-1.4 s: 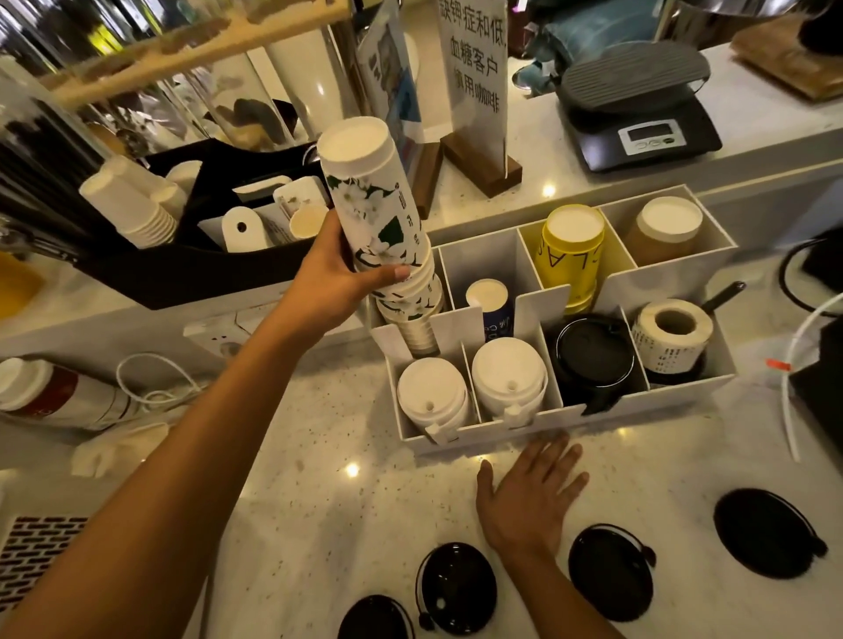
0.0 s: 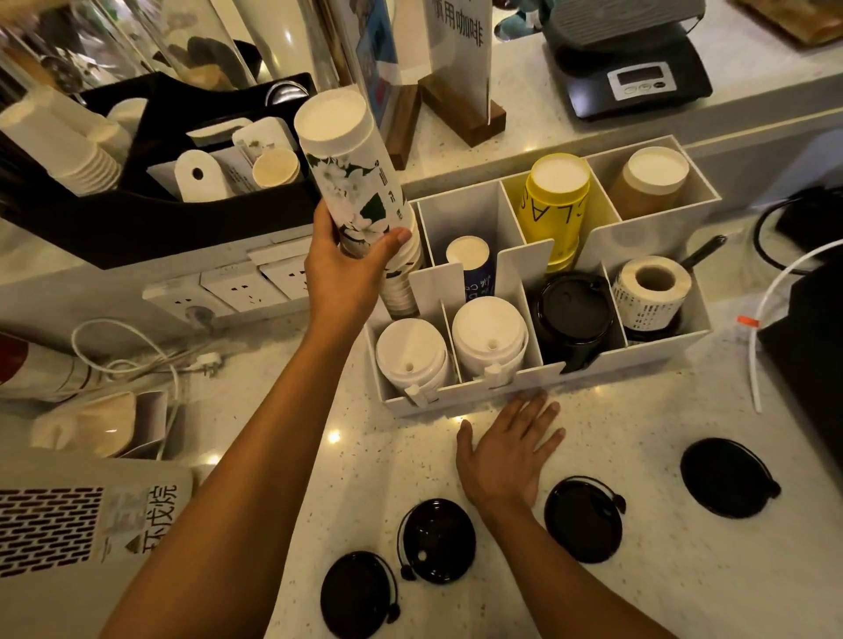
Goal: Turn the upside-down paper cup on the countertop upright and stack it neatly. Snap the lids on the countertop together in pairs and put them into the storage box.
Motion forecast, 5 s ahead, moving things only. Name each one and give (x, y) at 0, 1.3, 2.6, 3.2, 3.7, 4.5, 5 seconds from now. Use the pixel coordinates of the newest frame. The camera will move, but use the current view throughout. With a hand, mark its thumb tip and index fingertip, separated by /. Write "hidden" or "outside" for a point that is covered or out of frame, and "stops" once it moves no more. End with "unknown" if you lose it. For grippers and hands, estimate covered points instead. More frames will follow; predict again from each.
white floral paper cup stack: (353, 178) (354, 215) stops
black plastic cup lid: (357, 596) (357, 596) (357, 596) (357, 596) (354, 600) outside outside
left hand: (398, 232)/(345, 198) (450, 451)/(378, 383) (374, 605)/(310, 546) (393, 631)/(331, 540) (379, 638)/(323, 560) outside/(342, 605) outside/(409, 610)
right hand: (469, 425)/(527, 401) (484, 428)/(522, 391) (397, 545)/(420, 475) (395, 547)/(421, 474) (424, 562)/(441, 493) (396, 632)/(370, 634) outside

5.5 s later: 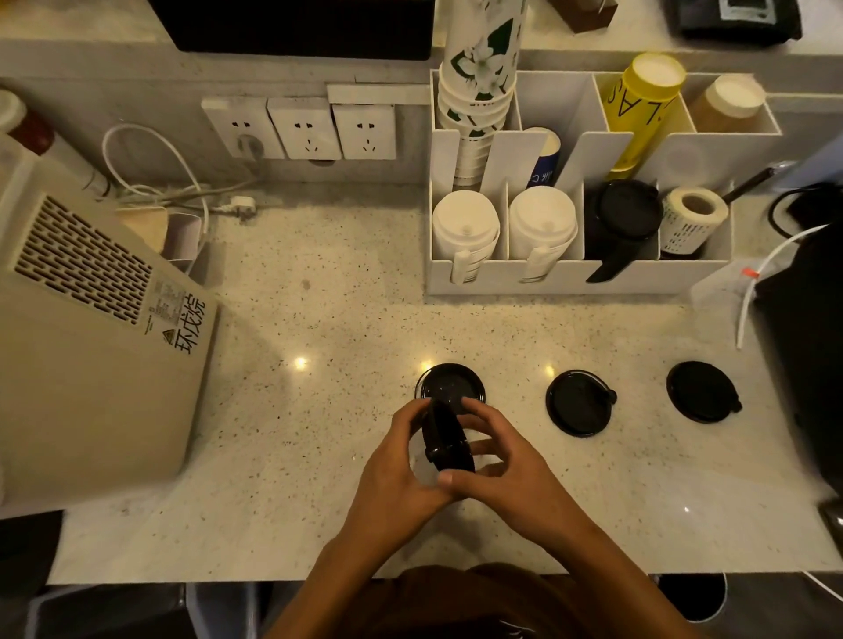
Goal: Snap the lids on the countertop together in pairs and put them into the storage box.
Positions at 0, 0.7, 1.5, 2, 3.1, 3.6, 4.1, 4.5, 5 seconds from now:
black plastic cup lid: (447, 439) (446, 389) (444, 390) (444, 393) (449, 395) (456, 399) (447, 399) (443, 390) (465, 426)
black plastic cup lid: (450, 387) hidden hidden hidden hidden hidden hidden (443, 394) (465, 430)
left hand: (477, 482)/(439, 402) (464, 430)/(408, 346) (462, 411)/(415, 343) (458, 419)/(419, 349) (443, 392)/(425, 350) (451, 380)/(444, 349) (431, 384)/(427, 370) (423, 370)/(436, 358) (447, 414)/(455, 395)
right hand: (441, 476)/(458, 397) (432, 418)/(460, 351) (430, 416)/(460, 356) (430, 420)/(459, 359) (475, 352)/(471, 351) (466, 359)/(467, 370) (466, 352)/(467, 367) (452, 377)/(448, 369) (474, 422)/(466, 405)

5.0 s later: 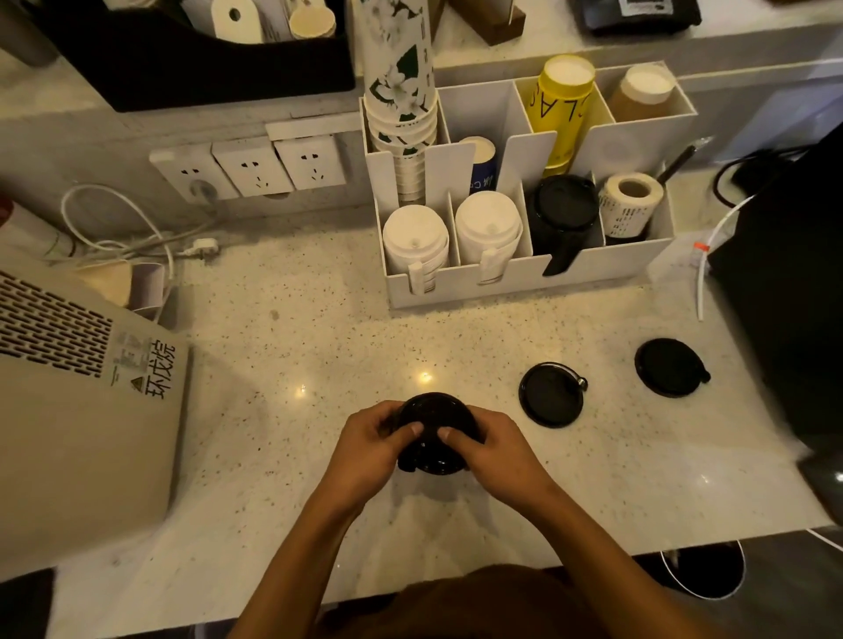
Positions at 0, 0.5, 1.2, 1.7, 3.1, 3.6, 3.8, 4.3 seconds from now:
black plastic cup lid: (435, 432) (437, 456) hidden hidden hidden hidden hidden hidden
black plastic cup lid: (435, 436) (437, 449) (509, 456) (545, 447) (560, 396) (561, 399) (561, 399) (570, 388)
left hand: (416, 423)/(422, 404) (417, 447)/(423, 422) (475, 444)/(491, 448) (511, 431)/(515, 417) (544, 372)/(538, 356) (545, 375)/(543, 358) (542, 374)/(536, 357) (559, 382)/(542, 345)
right hand: (443, 428)/(434, 412) (444, 463)/(446, 448) (533, 471)/(538, 416) (574, 453)/(568, 446) (580, 401)/(586, 413) (578, 406)/(585, 420) (575, 404)/(586, 419) (587, 368)/(574, 357)

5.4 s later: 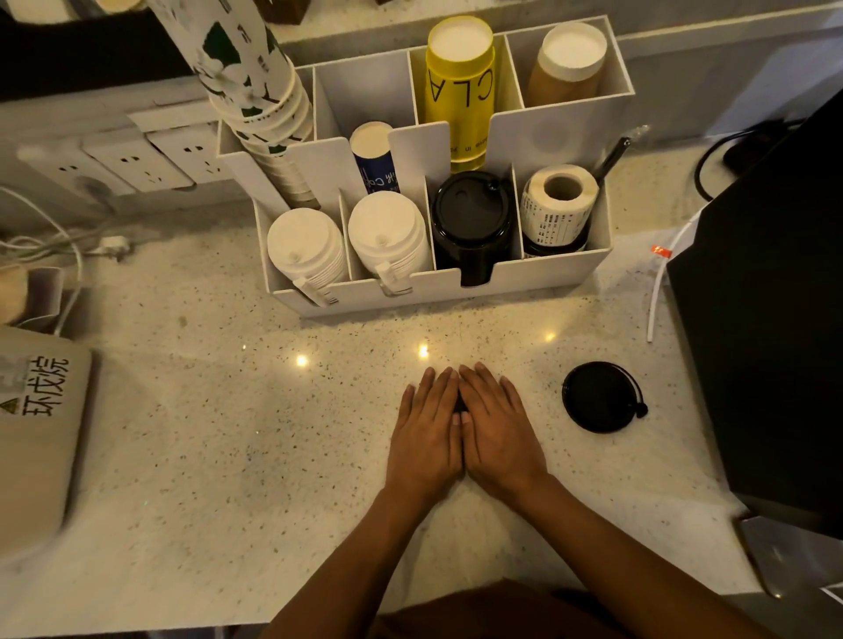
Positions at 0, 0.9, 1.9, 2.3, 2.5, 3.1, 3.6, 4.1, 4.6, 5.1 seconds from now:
black plastic cup lid: hidden (474, 502) (438, 616) (443, 601) (443, 601) (443, 601) (443, 601) (443, 601) hidden hidden
black plastic cup lid: (601, 397) (601, 397) (601, 397) (596, 392) (596, 392) (543, 422) (480, 478) (455, 491) (443, 476) (439, 447)
left hand: (459, 412)/(452, 374) (467, 449)/(436, 391) (446, 485)/(407, 422) (444, 484)/(407, 420) (444, 485)/(407, 420) (453, 470)/(419, 415) (463, 469)/(471, 447) (431, 488)/(435, 475) (414, 470)/(404, 446) (418, 444)/(410, 418)
right hand: (461, 409)/(459, 373) (466, 412)/(486, 368) (461, 458)/(468, 412) (558, 416)/(587, 384) (565, 411)/(619, 378) (519, 467)/(588, 384) (475, 545)/(510, 443) (435, 564)/(471, 471) (426, 529)/(456, 445) (421, 488)/(452, 418)

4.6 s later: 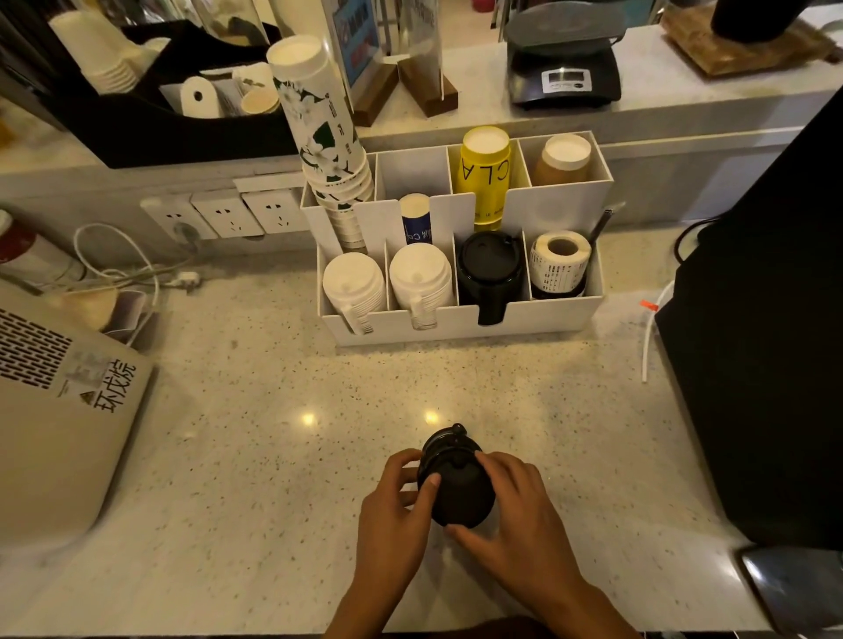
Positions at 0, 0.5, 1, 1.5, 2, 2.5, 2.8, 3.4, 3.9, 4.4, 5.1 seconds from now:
black plastic cup lid: (458, 487) (454, 464) (454, 469) (455, 465) (457, 464) (460, 462) (458, 461) (458, 449) (457, 448) (465, 435) (465, 399)
left hand: (434, 471)/(426, 450) (437, 453)/(431, 432) (440, 460)/(434, 432) (441, 458)/(435, 434) (433, 412)/(414, 381) (440, 424)/(432, 390) (439, 441)/(435, 409) (444, 438)/(435, 408) (444, 435)/(443, 416) (472, 421)/(463, 399) (476, 413)/(456, 372)
right hand: (443, 525)/(472, 453) (438, 492)/(468, 433) (441, 493)/(467, 436) (441, 496)/(470, 435) (473, 409)/(484, 384) (479, 419)/(473, 386) (479, 411)/(471, 391) (473, 429)/(474, 406) (485, 420)/(471, 406) (497, 375)/(468, 387) (504, 343)/(474, 346)

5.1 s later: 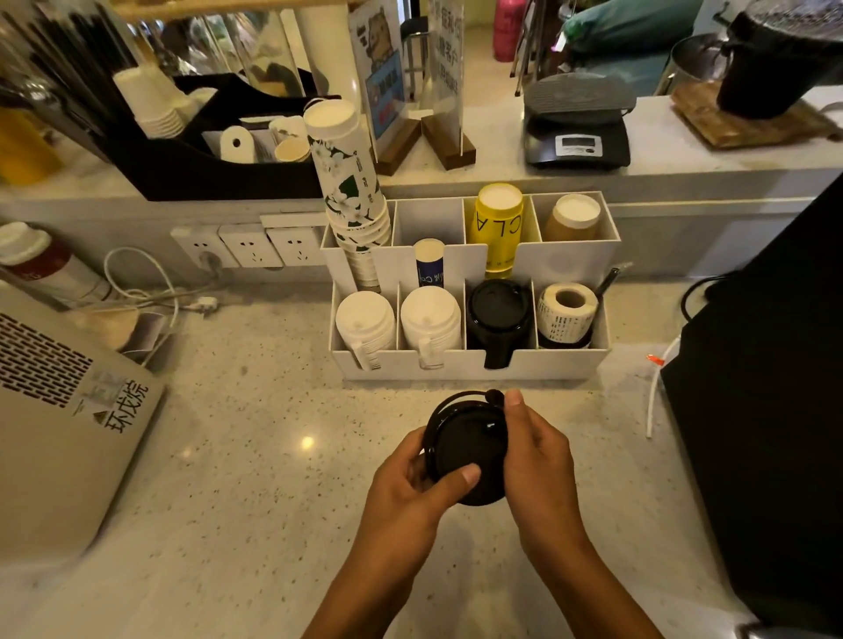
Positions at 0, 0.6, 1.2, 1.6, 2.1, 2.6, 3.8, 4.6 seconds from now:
black plastic cup lid: (468, 451) (477, 382) (487, 325) (503, 297) (510, 293) (518, 296) (518, 295) (504, 300)
left hand: (478, 467)/(460, 423) (476, 400)/(449, 348) (508, 360)/(466, 295) (518, 326)/(480, 268) (525, 324)/(493, 266) (537, 315)/(498, 264) (534, 293)/(506, 273) (475, 329)/(447, 270)
right hand: (508, 400)/(479, 398) (505, 392)/(515, 376) (521, 370)/(526, 359) (505, 420)/(552, 408) (503, 427)/(549, 416) (502, 428)/(550, 414) (501, 428)/(549, 413) (526, 406)/(541, 394)

